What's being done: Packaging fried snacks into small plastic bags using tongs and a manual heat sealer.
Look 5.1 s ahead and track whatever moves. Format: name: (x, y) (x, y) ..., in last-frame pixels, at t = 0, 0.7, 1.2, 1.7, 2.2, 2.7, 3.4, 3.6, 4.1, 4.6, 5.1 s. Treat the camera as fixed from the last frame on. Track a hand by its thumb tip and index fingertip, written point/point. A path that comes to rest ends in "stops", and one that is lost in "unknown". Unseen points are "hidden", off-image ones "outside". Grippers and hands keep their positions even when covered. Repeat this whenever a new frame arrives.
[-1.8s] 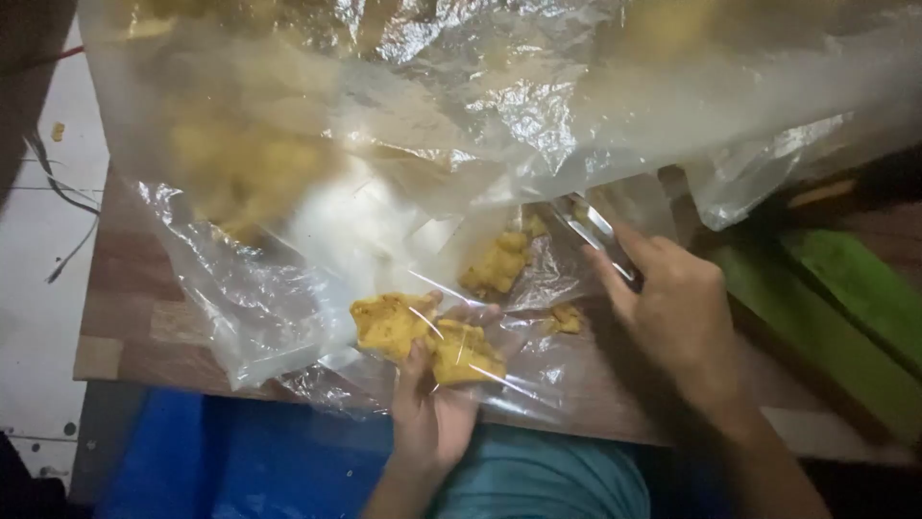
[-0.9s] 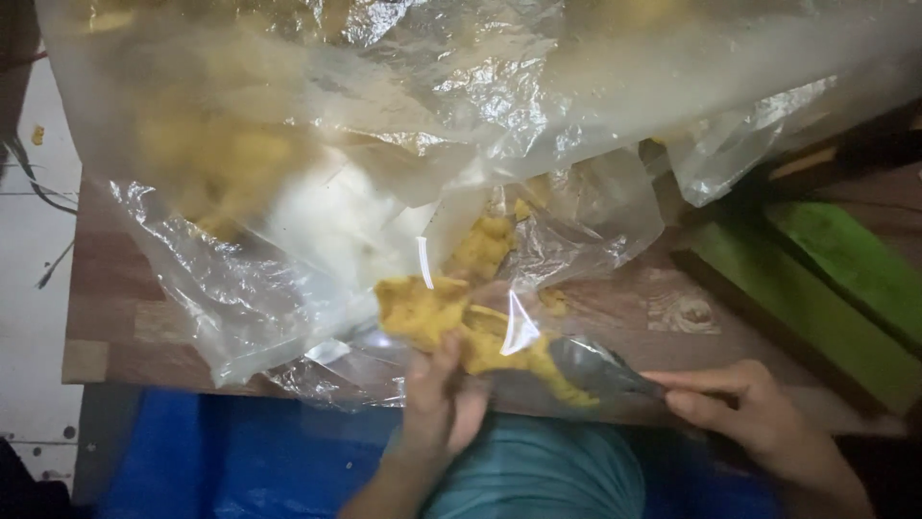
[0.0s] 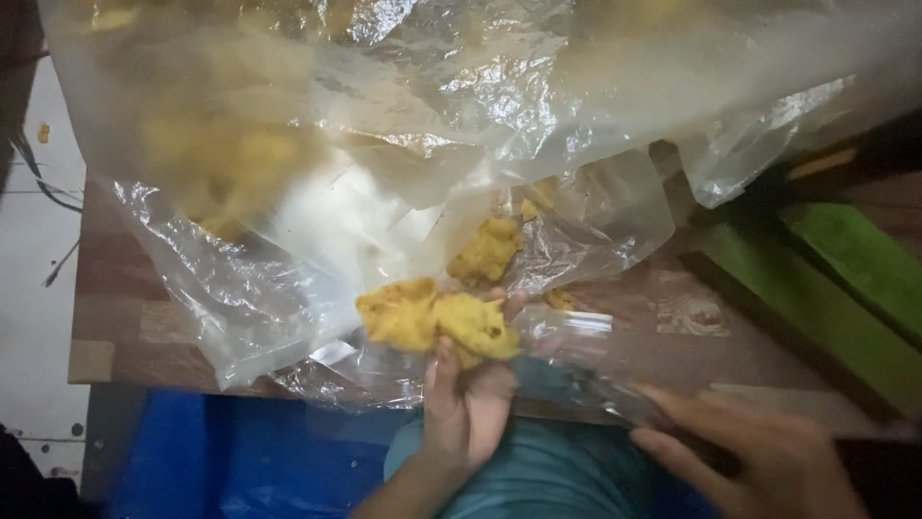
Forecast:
small clear plastic snack bag: (475, 334) (439, 353) (434, 351) (442, 352) stops
metal tongs with black grips: (634, 407) (550, 225) (562, 215) (560, 195) (673, 228) (576, 246) (631, 227) (633, 198) (603, 230) (629, 188) (623, 185)
pale yellow fried chip: (475, 326) (437, 347) (430, 348) (435, 349) (438, 349) (438, 344) (439, 347) (438, 348) (444, 347) stops
left hand: (445, 341)/(470, 282) (405, 339)/(426, 296) (400, 341)/(418, 296) (404, 344)/(422, 300) (409, 342)/(425, 297) (410, 342)/(421, 300) (409, 340)/(422, 301) (407, 343)/(422, 304) (415, 340)/(426, 296) (416, 338)/(434, 305) (417, 339)/(433, 306)
right hand: (651, 445)/(644, 390) (538, 253)/(563, 185) (547, 242)/(569, 189) (534, 195)/(547, 164) (648, 269)/(691, 202) (578, 280)/(582, 225) (621, 256)/(646, 197) (621, 228)/(658, 170) (591, 265)/(621, 189) (619, 213)/(654, 173) (595, 206)/(634, 165)

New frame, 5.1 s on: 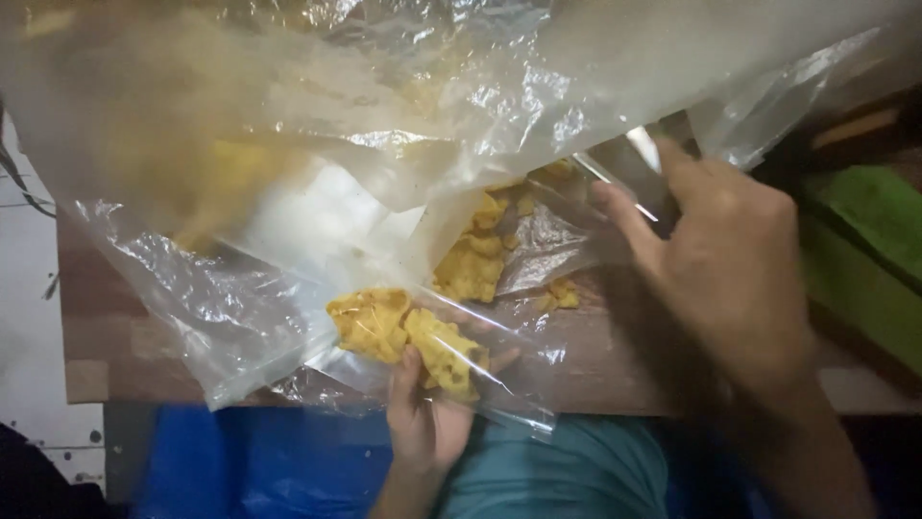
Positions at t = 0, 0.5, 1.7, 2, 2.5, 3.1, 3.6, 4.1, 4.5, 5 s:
small clear plastic snack bag: (444, 356) (439, 360) (447, 364) (445, 353) (472, 349) (474, 366) (442, 358) (520, 358) (545, 320) (633, 323)
metal tongs with black grips: (628, 170) (652, 171) (622, 167) (674, 236) (661, 399) (589, 404) (630, 418) (657, 243) (745, 247) (745, 247)
golden yellow fried chip: hidden hidden hidden (611, 171) (588, 366) (481, 353) (430, 342) (501, 342) (529, 307) hidden
left hand: (413, 348)/(428, 311) (410, 353)/(418, 310) (420, 357)/(432, 315) (406, 349)/(421, 303) (429, 341)/(450, 299) (491, 400)/(470, 334) (434, 378)/(405, 319) (493, 389)/(527, 334) (522, 355)/(531, 279) (622, 486)/(597, 482)
right hand: (597, 196)/(640, 147) (640, 209)/(686, 123) (613, 167)/(648, 155) (723, 279)/(712, 233) (704, 422)/(675, 395) (619, 394)/(656, 447) (667, 421)/(708, 465) (606, 284)/(683, 231) (712, 422)/(702, 306) (752, 304)/(748, 297)

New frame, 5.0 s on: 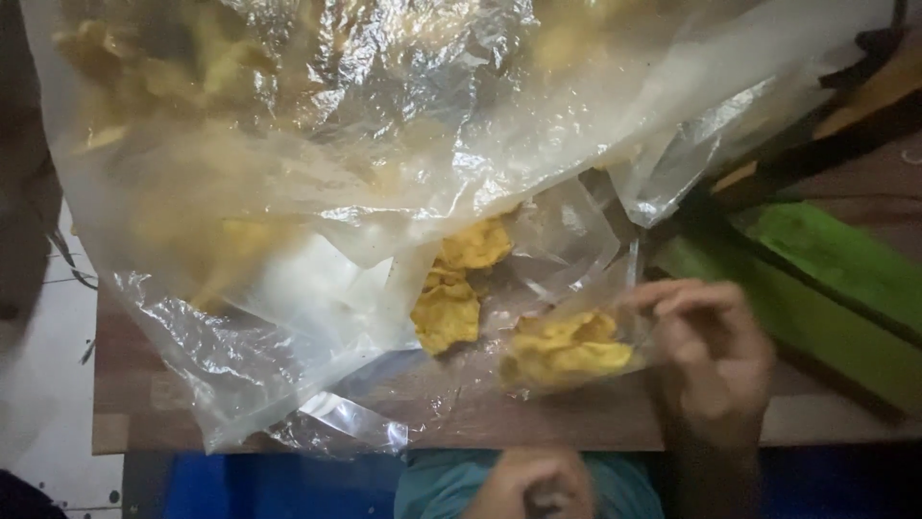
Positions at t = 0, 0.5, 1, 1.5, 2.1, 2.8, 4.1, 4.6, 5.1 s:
small clear plastic snack bag: (573, 346) (603, 287) (580, 283) (557, 321) (568, 289) (565, 277) (559, 282) (659, 333) outside
left hand: (592, 511)/(570, 508) (572, 314)/(566, 209) (512, 238)/(519, 240) (490, 240)/(472, 238) (494, 230)/(501, 227) (497, 230)/(504, 226) (476, 230)/(482, 227) (588, 313)/(587, 304) (912, 288)/(914, 282)
right hand: (669, 323)/(666, 318) (656, 221)/(660, 204) (658, 212)/(647, 224) (653, 223)/(660, 222) (672, 217)/(655, 210) (655, 221)/(640, 216) (670, 213)/(647, 207) (759, 311)/(754, 315) outside

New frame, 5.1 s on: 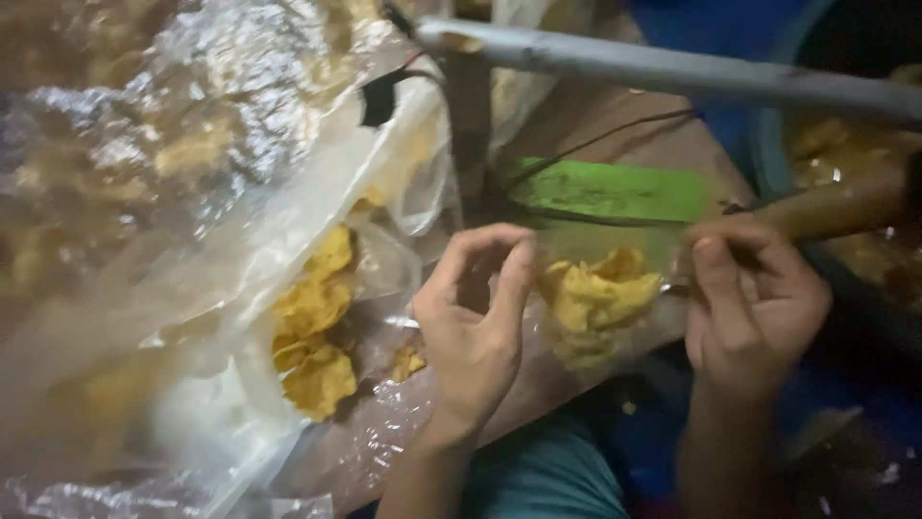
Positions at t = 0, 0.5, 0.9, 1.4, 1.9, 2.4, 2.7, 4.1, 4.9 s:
small clear plastic snack bag: (602, 296) (657, 239) (654, 236) (650, 235) (625, 289) (605, 320) (592, 346) (658, 260) (664, 247)
left hand: (524, 245)/(529, 239) (597, 158)/(597, 155) (593, 142)/(591, 143) (586, 152)/(581, 158) (569, 259)/(570, 260) (585, 297)/(587, 299) (559, 298)/(573, 304) (611, 191)/(615, 188) (624, 140)/(624, 151)
right hand: (708, 238)/(702, 241) (786, 193)/(774, 203) (791, 177)/(783, 174) (785, 186)/(803, 163) (721, 275)/(713, 247) (604, 299)/(613, 293) (635, 311)/(639, 314) (759, 211)/(737, 215) (789, 181)/(753, 193)

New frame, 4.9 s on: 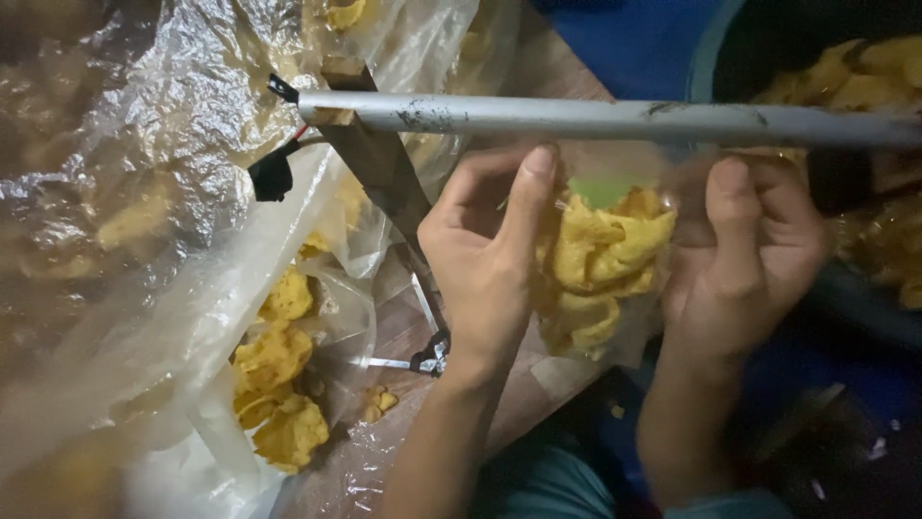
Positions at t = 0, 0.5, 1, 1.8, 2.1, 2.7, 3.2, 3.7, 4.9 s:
small clear plastic snack bag: (605, 257) (594, 301) (583, 320) (588, 361) (614, 361) (570, 349) (602, 261) (605, 260) (600, 281)
left hand: (540, 156)/(548, 164) (527, 254)/(512, 203) (539, 269)/(532, 277) (520, 317)/(534, 320) (421, 365)/(467, 251) (519, 294)/(538, 319) (542, 187)/(577, 212) (541, 181)/(568, 216) (534, 206)/(549, 255)
right hand: (726, 175)/(696, 188) (692, 227)/(668, 234) (656, 260)/(640, 267) (655, 284)/(637, 293) (699, 271)/(672, 287) (650, 308)/(627, 292) (707, 189)/(681, 191) (720, 188)/(702, 193) (710, 210)/(678, 217)

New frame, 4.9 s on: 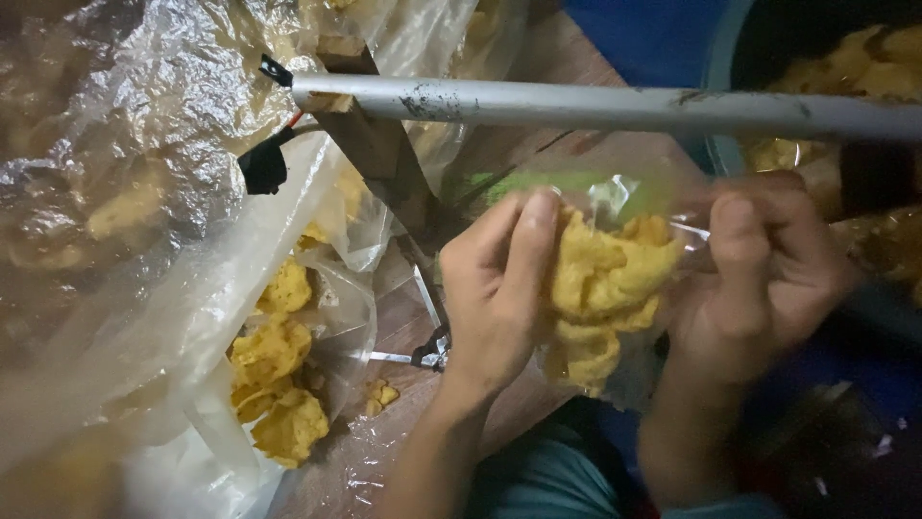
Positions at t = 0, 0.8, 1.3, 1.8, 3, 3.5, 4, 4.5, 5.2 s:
small clear plastic snack bag: (611, 285) (572, 319) (566, 345) (555, 371) (601, 238) (591, 266) (606, 253) (599, 249) (599, 260)
left hand: (543, 206)/(558, 257) (534, 297)/(545, 298) (518, 306)/(533, 312) (494, 334)/(520, 333) (536, 162)/(553, 162) (535, 184)/(544, 188) (533, 156)/(539, 165) (521, 135)/(539, 134) (519, 149)/(538, 166)
right hand: (731, 212)/(695, 217) (592, 357)/(619, 271) (582, 295)/(587, 303) (556, 363)/(569, 323) (693, 173)/(686, 150) (696, 194)/(674, 198) (730, 185)/(720, 190) (725, 178)/(726, 204) (720, 192)/(721, 216)

